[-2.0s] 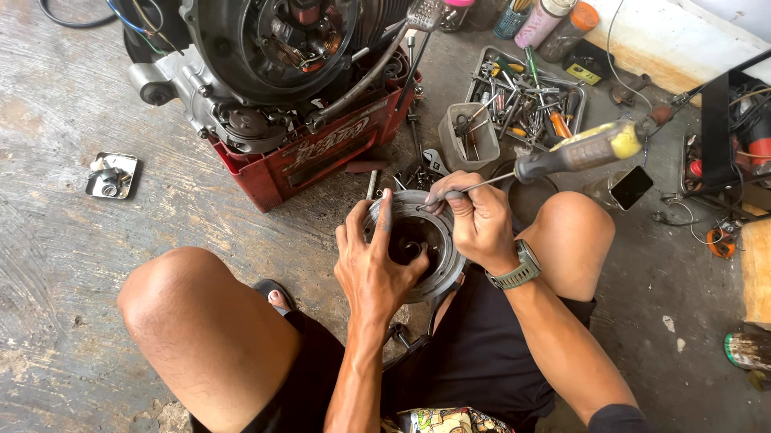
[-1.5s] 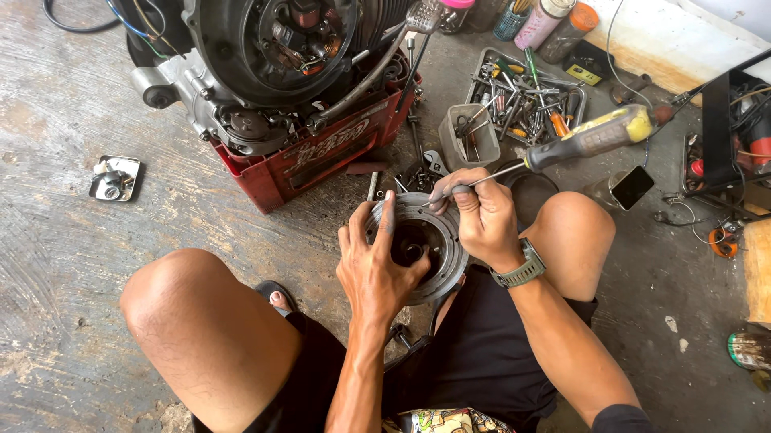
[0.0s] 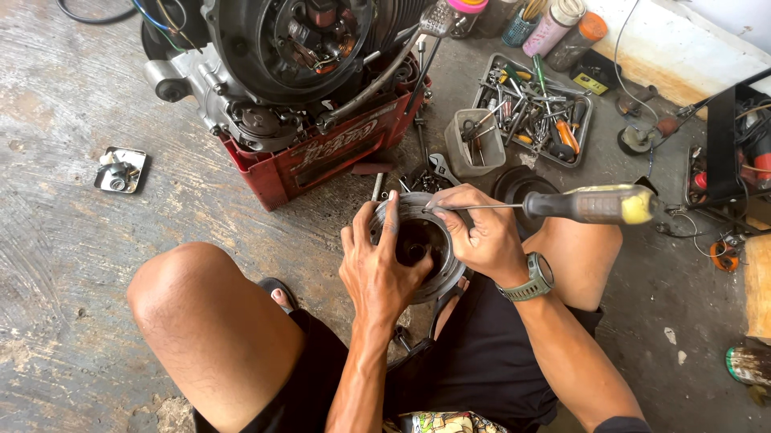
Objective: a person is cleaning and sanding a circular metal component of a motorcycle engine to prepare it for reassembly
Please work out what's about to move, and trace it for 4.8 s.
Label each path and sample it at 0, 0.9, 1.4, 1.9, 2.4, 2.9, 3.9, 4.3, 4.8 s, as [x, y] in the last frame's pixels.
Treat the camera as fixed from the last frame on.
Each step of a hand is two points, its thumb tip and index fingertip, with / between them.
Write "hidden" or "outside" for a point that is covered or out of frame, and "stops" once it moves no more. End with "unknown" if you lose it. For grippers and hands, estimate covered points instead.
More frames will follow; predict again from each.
round metal flywheel: [416, 247] [414, 242] [418, 243] [399, 171] [393, 183] [424, 169] [455, 140] [463, 140] [458, 146]
screwdriver with black and yellow handle: [548, 206] [410, 144] [427, 123] [477, 133] [414, 203] hidden hidden hidden hidden
left hand: [425, 253]/[394, 192] [421, 253]/[391, 188] [423, 253]/[397, 187] [401, 190]/[377, 92] [396, 198]/[383, 117] [427, 186]/[398, 84] [395, 137]/[413, 126] [429, 154]/[426, 109] [423, 146]/[418, 124]
right hand: [437, 206]/[440, 207] [418, 214]/[439, 190] [435, 206]/[440, 175] [474, 155]/[472, 160] [416, 228]/[426, 224] [450, 122]/[427, 122] [515, 103]/[496, 94] [523, 111]/[505, 101] [517, 112]/[499, 104]

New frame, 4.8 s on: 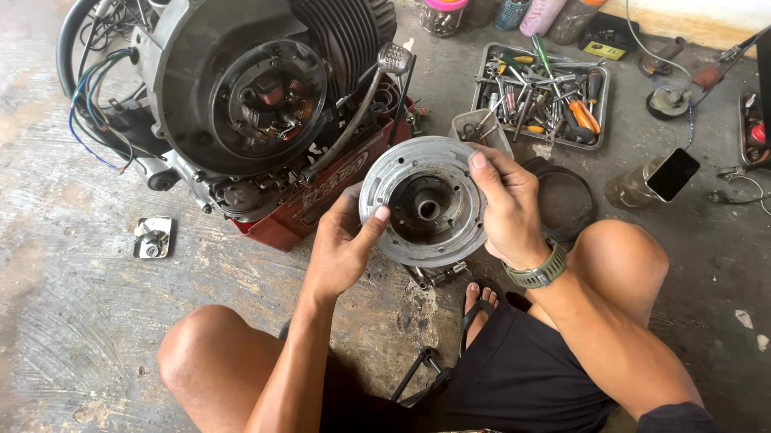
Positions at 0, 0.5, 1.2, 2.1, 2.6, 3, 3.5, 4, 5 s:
round metal flywheel: [425, 201] [374, 230] [358, 215] [379, 234] [381, 238] [388, 231] [377, 233] [383, 225] [371, 233]
folded reddish sandpaper: hidden hidden [375, 188] [384, 185] [350, 213] [351, 204] [370, 187] [357, 169] [354, 185]
left hand: [387, 211]/[383, 184] [340, 215]/[354, 211] [330, 207]/[343, 211] [330, 217]/[348, 194] [329, 226]/[357, 202] [333, 227]/[361, 209] [317, 216]/[364, 200] [322, 220]/[366, 210] [317, 212]/[364, 215]
right hand: [480, 156]/[463, 148] [431, 160]/[422, 166] [386, 192]/[385, 183] [400, 206]/[401, 167] [370, 222]/[360, 201] [380, 204]/[369, 198] [387, 210]/[359, 221] [380, 189]/[355, 199] [372, 218]/[347, 233]

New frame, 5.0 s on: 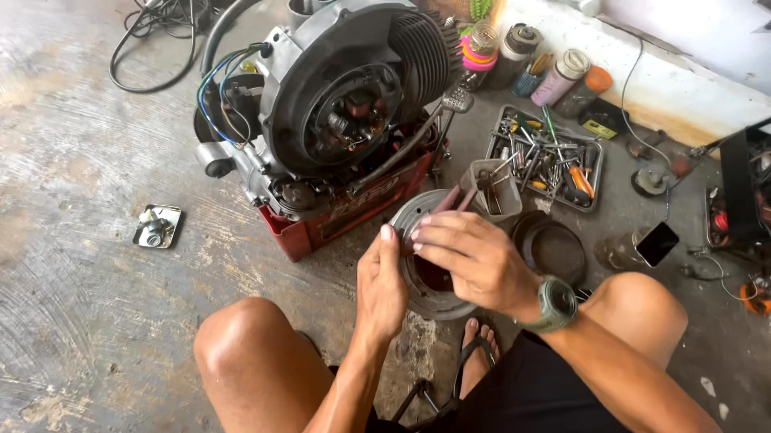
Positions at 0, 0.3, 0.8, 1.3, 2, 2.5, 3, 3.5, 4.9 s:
folded reddish sandpaper: [448, 207] [453, 193] [450, 198] [442, 216] [439, 215] [446, 198] [448, 199] [444, 222] [438, 212]
left hand: [390, 228]/[427, 239] [390, 224]/[428, 232] [387, 233]/[423, 248] [390, 238]/[428, 252] [387, 237]/[417, 257] [388, 233]/[420, 254] [386, 244]/[415, 264] [384, 235]/[417, 251] [383, 246]/[409, 269]
right hand: [443, 242]/[415, 253] [460, 228]/[427, 227] [442, 266]/[414, 263] [448, 263]/[417, 264] [449, 271]/[413, 272] [449, 255]/[419, 252] [457, 248]/[425, 242] [446, 263]/[418, 261] [448, 250]/[408, 265]

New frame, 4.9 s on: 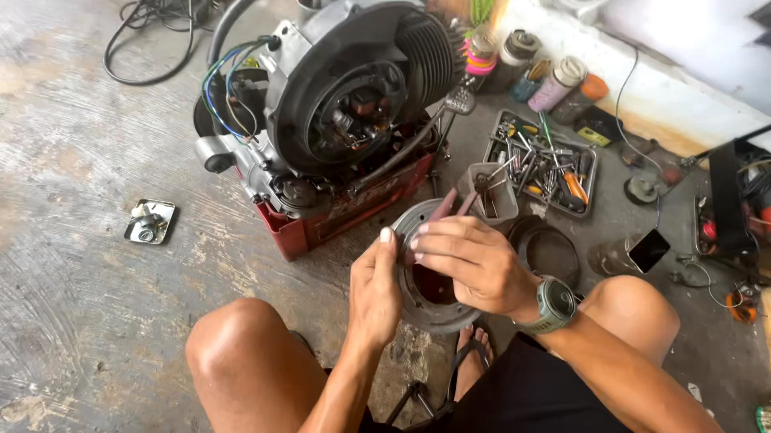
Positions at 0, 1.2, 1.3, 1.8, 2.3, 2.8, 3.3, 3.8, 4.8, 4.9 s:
round metal flywheel: [438, 267] [432, 249] [427, 251] [428, 248] [424, 244] [421, 242] [422, 240] [436, 233] [436, 249] [433, 253]
folded reddish sandpaper: [445, 209] [454, 187] [443, 208] [424, 205] [440, 199] [423, 205] [430, 193] [497, 177] [461, 195] [447, 206]
left hand: [387, 242]/[413, 266] [379, 234]/[418, 229] [376, 236]/[413, 247] [373, 241]/[397, 212] [374, 238]/[389, 209] [370, 243]/[399, 222] [370, 244]/[383, 212] [366, 247]/[385, 213] [373, 237]/[414, 230] [372, 240]/[417, 230]
right hand: [454, 248]/[414, 263] [449, 216]/[420, 219] [429, 245]/[412, 242] [446, 207]/[423, 212] [438, 230]/[407, 236] [444, 215]/[412, 213] [454, 207]/[421, 205] [493, 184]/[490, 176] [445, 222]/[425, 225] [446, 237]/[414, 247]

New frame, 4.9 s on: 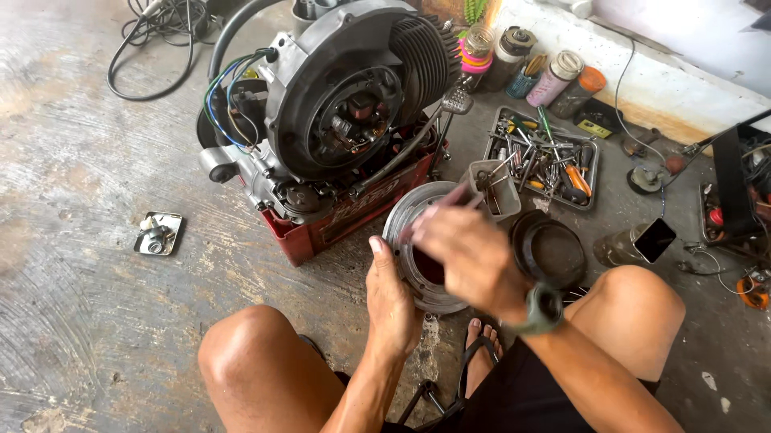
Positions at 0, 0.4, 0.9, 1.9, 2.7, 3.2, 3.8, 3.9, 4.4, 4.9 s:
folded reddish sandpaper: [446, 202] [451, 187] [445, 197] [442, 195] [439, 205] [445, 185] [448, 186] [437, 197] stops
right hand: [445, 233]/[414, 244] [453, 222]/[422, 216] [428, 240]/[413, 238] [443, 227]/[414, 231] [451, 222]/[416, 223] [442, 210]/[416, 210] [444, 208]/[418, 210] [438, 229]/[409, 231] [451, 206]/[425, 206] [437, 223]/[409, 227]

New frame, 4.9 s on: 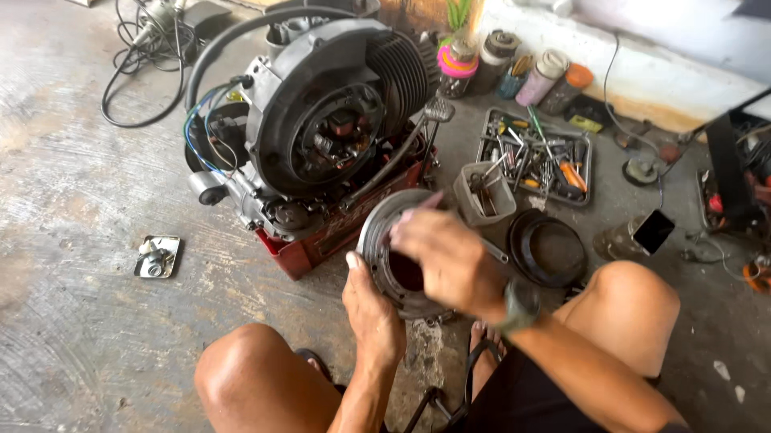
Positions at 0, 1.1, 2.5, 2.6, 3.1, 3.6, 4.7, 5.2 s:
round metal flywheel: [411, 254] [407, 252] [432, 262] [429, 262] [424, 259] [420, 261] [416, 258] [422, 261]
folded reddish sandpaper: [423, 207] [410, 203] [453, 207] [435, 217] [436, 197] [429, 210] [421, 212] [417, 217]
left hand: [352, 258]/[404, 243] [347, 259]/[378, 235] [369, 250]/[405, 234] [362, 253]/[400, 231] [360, 257]/[410, 232] [359, 258]/[409, 236] [355, 256]/[398, 230] [359, 256]/[403, 234]
right hand: [421, 237]/[393, 243] [434, 210]/[411, 207] [442, 232]/[423, 234] [424, 252]/[402, 260] [433, 222]/[417, 223] [445, 241]/[408, 246] [430, 225]/[423, 222] [424, 220]/[419, 217]

